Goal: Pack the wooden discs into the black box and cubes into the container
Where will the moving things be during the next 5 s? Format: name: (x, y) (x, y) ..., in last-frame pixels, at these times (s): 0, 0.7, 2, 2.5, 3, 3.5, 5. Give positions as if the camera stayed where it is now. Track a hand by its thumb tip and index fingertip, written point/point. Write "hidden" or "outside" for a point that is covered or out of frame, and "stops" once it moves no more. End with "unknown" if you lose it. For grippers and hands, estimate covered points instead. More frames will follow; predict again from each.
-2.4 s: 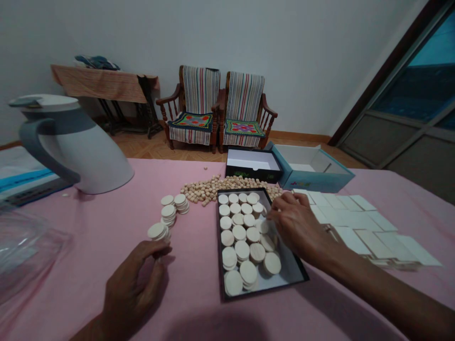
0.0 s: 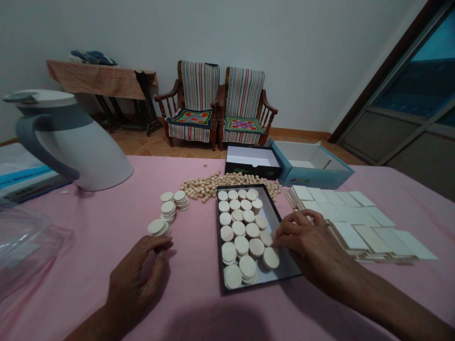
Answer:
right hand: (283, 243)/(278, 255) (280, 239)/(273, 249) (282, 214)/(277, 218) (277, 233)/(275, 243) (273, 294)/(274, 308) (264, 302)/(269, 296) (267, 234)/(270, 245)

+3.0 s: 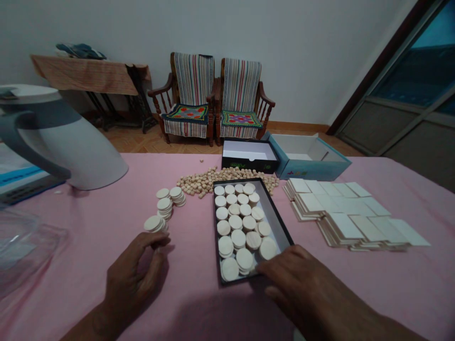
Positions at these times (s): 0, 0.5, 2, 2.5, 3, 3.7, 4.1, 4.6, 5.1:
single wooden disc: (298, 335) (298, 335) (298, 335) (298, 335) (296, 330) (266, 216) hidden hidden hidden
left hand: (161, 250)/(165, 239) (161, 250)/(164, 239) (160, 249)/(163, 238) (156, 254)/(162, 242) stops
right hand: (268, 285)/(268, 298) (259, 292)/(264, 287) (262, 228)/(265, 237) (324, 312)/(304, 299) outside (272, 229)/(265, 220) (277, 220)/(269, 223) (281, 219)/(274, 224) (263, 216)/(253, 212)

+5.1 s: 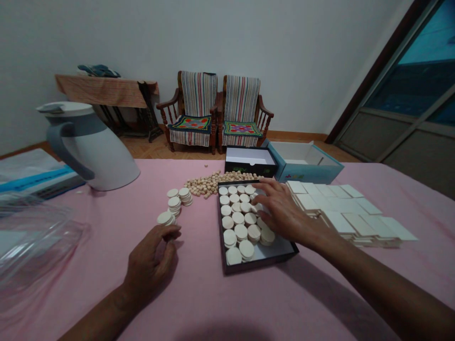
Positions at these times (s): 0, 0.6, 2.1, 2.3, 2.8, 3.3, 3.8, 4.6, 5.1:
stack of wooden discs: (166, 219) (166, 219) (166, 219) (166, 219) (166, 219) (166, 223) (167, 222) (171, 235) (174, 240)
left hand: (170, 242)/(177, 232) (170, 240)/(177, 231) (171, 241)/(177, 231) (170, 241)/(177, 231) (151, 232)/(160, 223) (169, 233)/(159, 223) (174, 232)/(163, 231) (176, 246)/(167, 244) (177, 251)/(170, 249)
right hand: (262, 210)/(254, 207) (251, 211)/(242, 204) (263, 208)/(255, 211) (265, 197)/(257, 199) (251, 263)/(239, 259) (292, 215)/(284, 211) (289, 214)/(282, 211) (270, 258)/(278, 273) (257, 258)/(268, 269)

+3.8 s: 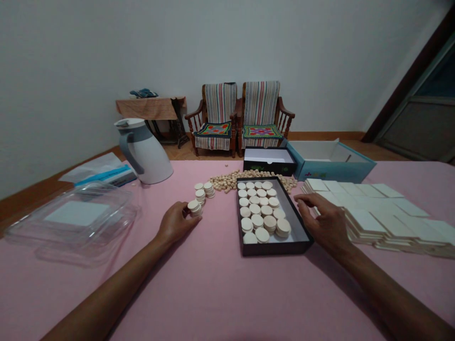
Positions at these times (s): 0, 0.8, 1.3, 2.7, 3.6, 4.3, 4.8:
stack of wooden discs: (195, 207) (198, 217) (201, 221) (211, 238) (232, 221) (279, 225) (280, 224)
left hand: (200, 215)/(192, 214) (202, 226)/(195, 224) (203, 230)/(197, 227) (213, 245)/(211, 237) (216, 247)/(212, 231) (212, 226)/(213, 225) (204, 220)/(206, 220)
right hand: (302, 202)/(295, 201) (277, 229)/(287, 248) (269, 235)/(280, 249) (211, 240)/(205, 233) (233, 228)/(230, 222) (283, 231)/(278, 228) (284, 233)/(275, 226)

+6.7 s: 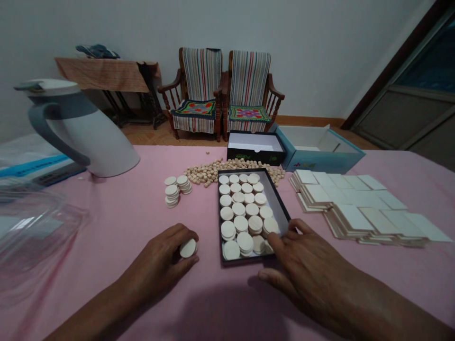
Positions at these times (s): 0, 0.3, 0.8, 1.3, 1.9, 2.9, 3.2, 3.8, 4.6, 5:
short stack of wooden discs: (188, 248) (188, 248) (187, 248) (189, 254) hidden (218, 253) (264, 234) (262, 237) (280, 230) (278, 233)
left hand: (194, 254)/(198, 247) (193, 254)/(197, 246) (192, 258)/(197, 240) (193, 261)/(200, 250) (168, 244)/(174, 244) (170, 245)/(174, 244) (171, 244)/(174, 243) (173, 243)/(175, 242) (257, 324)/(266, 250) (256, 310)/(260, 252)
right hand: (257, 275)/(269, 263) (258, 272)/(264, 262) (261, 267)/(269, 266) (263, 259)/(264, 262) (201, 284)/(190, 270) (227, 259)/(218, 257) (272, 244)/(265, 241) (271, 245)/(262, 243) (290, 240)/(280, 236) (286, 243)/(273, 235)

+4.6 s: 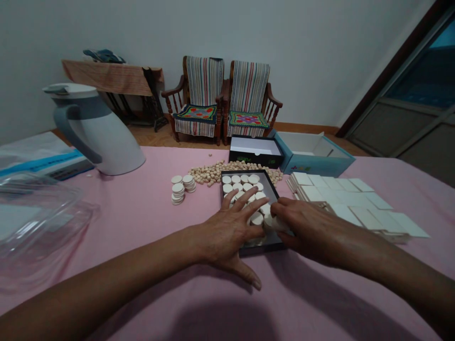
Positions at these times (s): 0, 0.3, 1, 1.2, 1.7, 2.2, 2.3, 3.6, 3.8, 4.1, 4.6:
short stack of wooden discs: (279, 223) (276, 225) (268, 228) (270, 226) (291, 215) (296, 211) (297, 211) (264, 226) (265, 226) (279, 218) (271, 227)
left hand: (259, 298)/(266, 239) (258, 289)/(261, 241) (232, 267)/(238, 232) (240, 257)/(245, 232) (261, 235)/(265, 240) (268, 235)/(265, 238) (266, 236)/(264, 239) (245, 233)/(249, 235) (246, 235)/(248, 236) (253, 250)/(243, 243) (220, 236)/(221, 246)
right hand: (287, 230)/(278, 227) (283, 232)/(272, 227) (277, 234)/(267, 231) (278, 230)/(269, 229) (298, 224)/(292, 220) (302, 220)/(300, 218) (303, 220)/(301, 218) (271, 231)/(263, 230) (272, 231)/(264, 228) (283, 227)/(280, 223) (275, 236)/(271, 231)

